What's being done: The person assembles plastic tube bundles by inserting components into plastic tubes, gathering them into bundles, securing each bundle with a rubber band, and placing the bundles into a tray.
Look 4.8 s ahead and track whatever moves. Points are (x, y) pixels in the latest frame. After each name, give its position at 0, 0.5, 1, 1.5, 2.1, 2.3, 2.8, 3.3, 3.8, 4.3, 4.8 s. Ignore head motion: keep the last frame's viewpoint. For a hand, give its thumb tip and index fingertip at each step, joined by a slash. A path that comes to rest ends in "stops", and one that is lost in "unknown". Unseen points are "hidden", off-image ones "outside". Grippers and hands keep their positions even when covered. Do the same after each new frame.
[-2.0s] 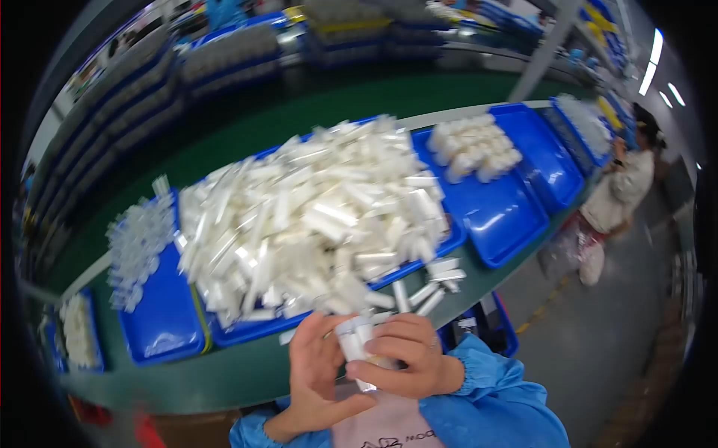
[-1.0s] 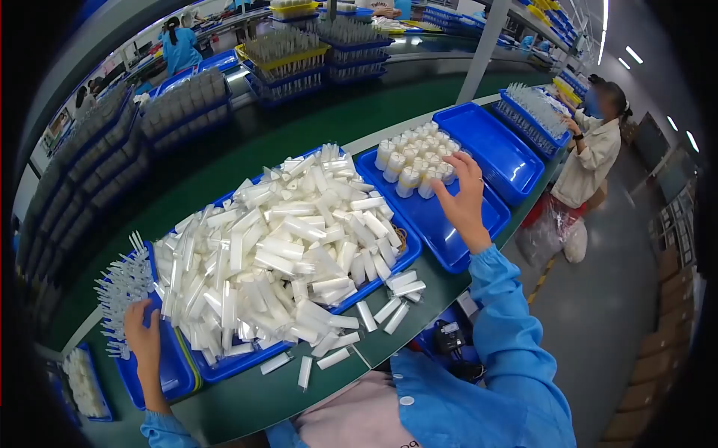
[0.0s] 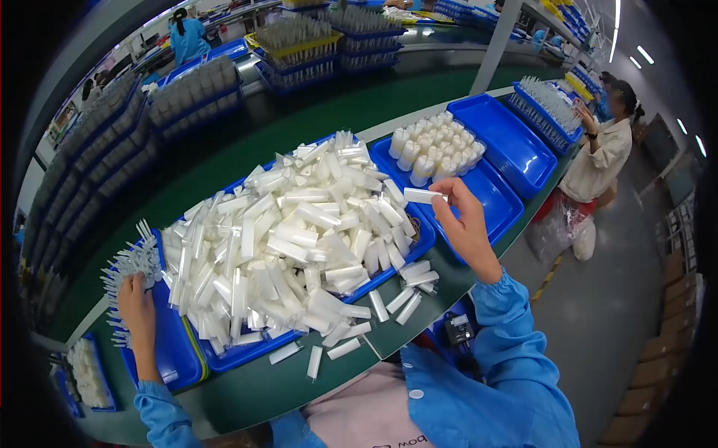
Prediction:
pronged plastic tube holder: hidden (141, 322) (322, 392) (327, 386) (325, 382) (298, 377) (255, 375) (252, 376) (328, 384) stops
white plastic tube: (423, 196) (425, 238) (367, 318) (360, 323) (343, 366) (302, 352) (251, 348) (246, 352) (344, 369) (350, 369) hidden
white plastic tube: hidden hidden hidden hidden hidden hidden hidden (346, 315) (349, 316) (340, 328) (337, 363)
left hand: (145, 291)/(139, 275) (142, 333)/(123, 312) (327, 408)/(309, 391) (330, 400)/(318, 383) (329, 387)/(315, 374) (306, 384)/(284, 373) (263, 377)/(242, 376) (253, 375)/(238, 373) (320, 400)/(326, 389) (320, 403)/(333, 393) (325, 390)/(318, 375)
right hand: (435, 199)/(433, 190) (443, 226)/(431, 211) (374, 299)/(363, 273) (368, 301)/(355, 284) (350, 354)/(341, 336) (353, 334)/(351, 311) (341, 345)/(327, 334) (364, 333)/(350, 325) (352, 307)/(344, 275) (340, 321)/(337, 298) (340, 365)/(328, 334)

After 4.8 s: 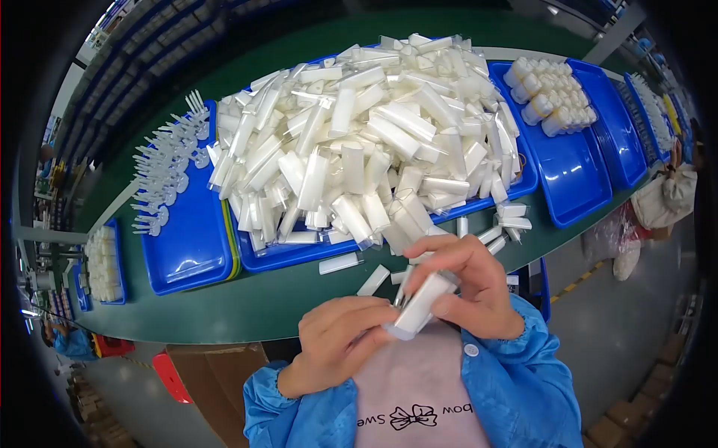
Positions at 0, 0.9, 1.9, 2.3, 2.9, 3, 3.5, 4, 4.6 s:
pronged plastic tube holder: (402, 325) (382, 316) (403, 326) (392, 309) (395, 314) (407, 322) (432, 322) stops
white plastic tube: (424, 302) (402, 294) hidden hidden hidden hidden hidden hidden hidden
white plastic tube: hidden (469, 241) (427, 314) (408, 288) (414, 301) (425, 311) (451, 312) stops
white plastic tube: hidden hidden hidden (440, 239) (481, 241) (479, 236) (471, 261) stops
left hand: (388, 329)/(391, 311) (369, 328)/(379, 313) (397, 326)/(392, 302) (379, 321)/(384, 308) (374, 328)/(390, 321) (380, 337)/(402, 328) (410, 347)/(436, 340) (415, 352)/(438, 337) (417, 350)/(442, 334)
right hand: (433, 307)/(431, 262) (483, 235)/(479, 226) (433, 307)/(438, 290) (454, 247)/(453, 233) (476, 250)/(471, 213) (483, 247)/(486, 212) (480, 252)/(480, 223) stops

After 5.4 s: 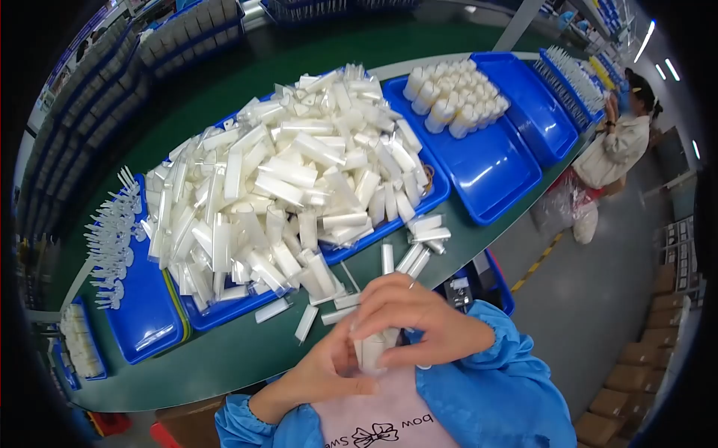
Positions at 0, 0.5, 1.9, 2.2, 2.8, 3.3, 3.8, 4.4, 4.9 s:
pronged plastic tube holder: (374, 349) (300, 354) (267, 350) (252, 359) (339, 349) (461, 127) (447, 128) stops
yellow rubber band: hidden hidden (323, 340) (325, 374) (324, 347) (459, 129) hidden hidden hidden
left hand: (379, 382)/(366, 299) (314, 371)/(323, 347) (311, 385)/(288, 342) (250, 397)/(268, 350) (339, 357)/(307, 294) (254, 349)/(210, 314) (250, 342)/(219, 315) (235, 346)/(214, 317) (215, 342)/(202, 320)
right hand: (384, 345)/(370, 321) (427, 164)/(429, 163) (361, 355)/(353, 338) (453, 396)/(401, 403) (340, 370)/(326, 360) (464, 133)/(470, 113) (450, 120)/(459, 97) (446, 115)/(450, 96) (452, 128)/(461, 114)

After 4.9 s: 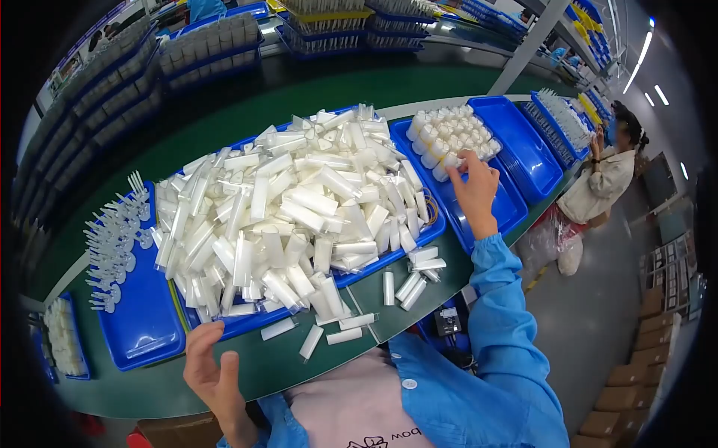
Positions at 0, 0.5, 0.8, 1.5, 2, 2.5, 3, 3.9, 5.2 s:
pronged plastic tube holder: hidden hidden hidden hidden hidden (163, 357) (324, 381) (343, 370) (343, 360)
white plastic tube: hidden hidden hidden hidden (425, 174) (453, 213) (398, 309) (386, 313) (358, 337)
left hand: (231, 353)/(218, 330) (169, 320)/(167, 310) (180, 327)/(178, 317) (140, 276)/(138, 267) (132, 235)/(126, 225) (158, 378)/(146, 335) (319, 388)/(311, 375) (341, 377)/(339, 364) (343, 369)/(335, 355)
right hand: (450, 170)/(459, 157) (415, 172)/(421, 171) (412, 172)/(423, 177) (416, 183)/(412, 165) (425, 177)/(427, 153) (455, 216)/(458, 195) (409, 301)/(401, 292) (393, 301)/(385, 302) (376, 321)/(369, 300)

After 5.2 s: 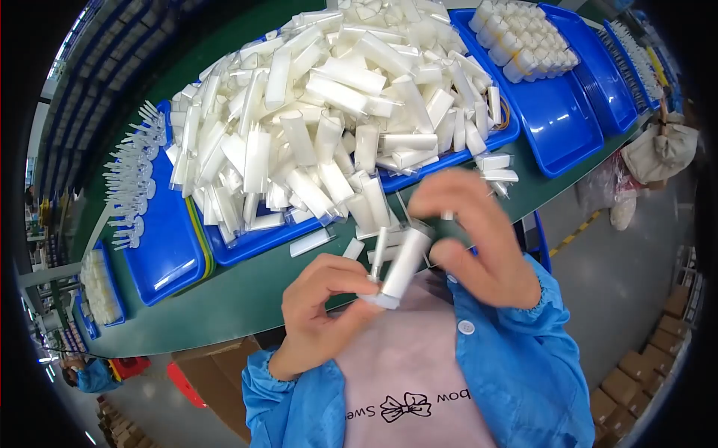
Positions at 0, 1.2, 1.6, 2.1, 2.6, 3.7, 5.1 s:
pronged plastic tube holder: (381, 295) (396, 291) (402, 293) (384, 296) (315, 287) (381, 314) (350, 313)
white plastic tube: (405, 263) (421, 276) (425, 279) hidden hidden hidden hidden
white plastic tube: hidden (460, 217) (455, 224) (406, 266) (331, 254) hidden hidden
white plastic tube: hidden hidden hidden hidden (397, 196) (397, 277) (372, 288)
left hand: (380, 305)/(372, 288) (373, 317)/(401, 307) (390, 326)/(410, 308) (370, 301)/(373, 279) (315, 297)/(298, 276) (373, 320)/(365, 306) (335, 323)/(340, 313)
right hand: (432, 246)/(425, 214) (488, 178)/(481, 171) (473, 179)/(468, 179) (423, 246)/(419, 218) (392, 210)/(392, 164) (410, 276)/(383, 222) (476, 216)/(467, 206)

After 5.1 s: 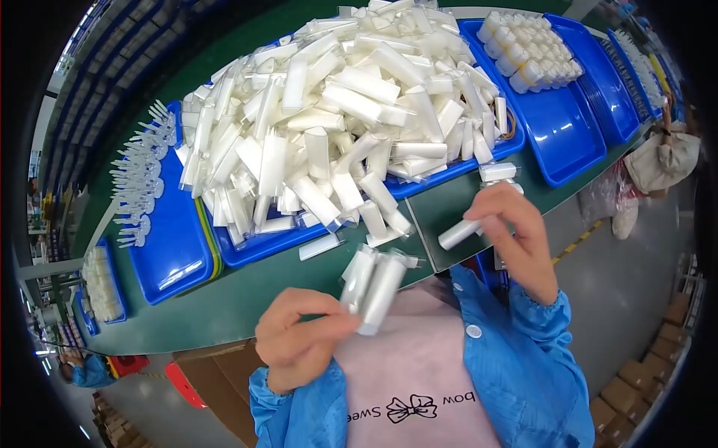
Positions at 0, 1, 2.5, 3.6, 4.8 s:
pronged plastic tube holder: (361, 316) (399, 316) (338, 301) (285, 296) (270, 333)
white plastic tube: (461, 232) (421, 295) hidden hidden hidden
yellow rubber band: hidden hidden (518, 111) (360, 289) (343, 320)
left hand: (345, 325)/(352, 316) (389, 341)/(400, 330) (357, 317)/(367, 287) (350, 311)/(313, 281) (257, 367)/(310, 284)
right hand: (484, 224)/(475, 214) (428, 274)/(425, 253) (524, 105)/(527, 105) (420, 305)/(419, 289) (449, 316)/(410, 241)

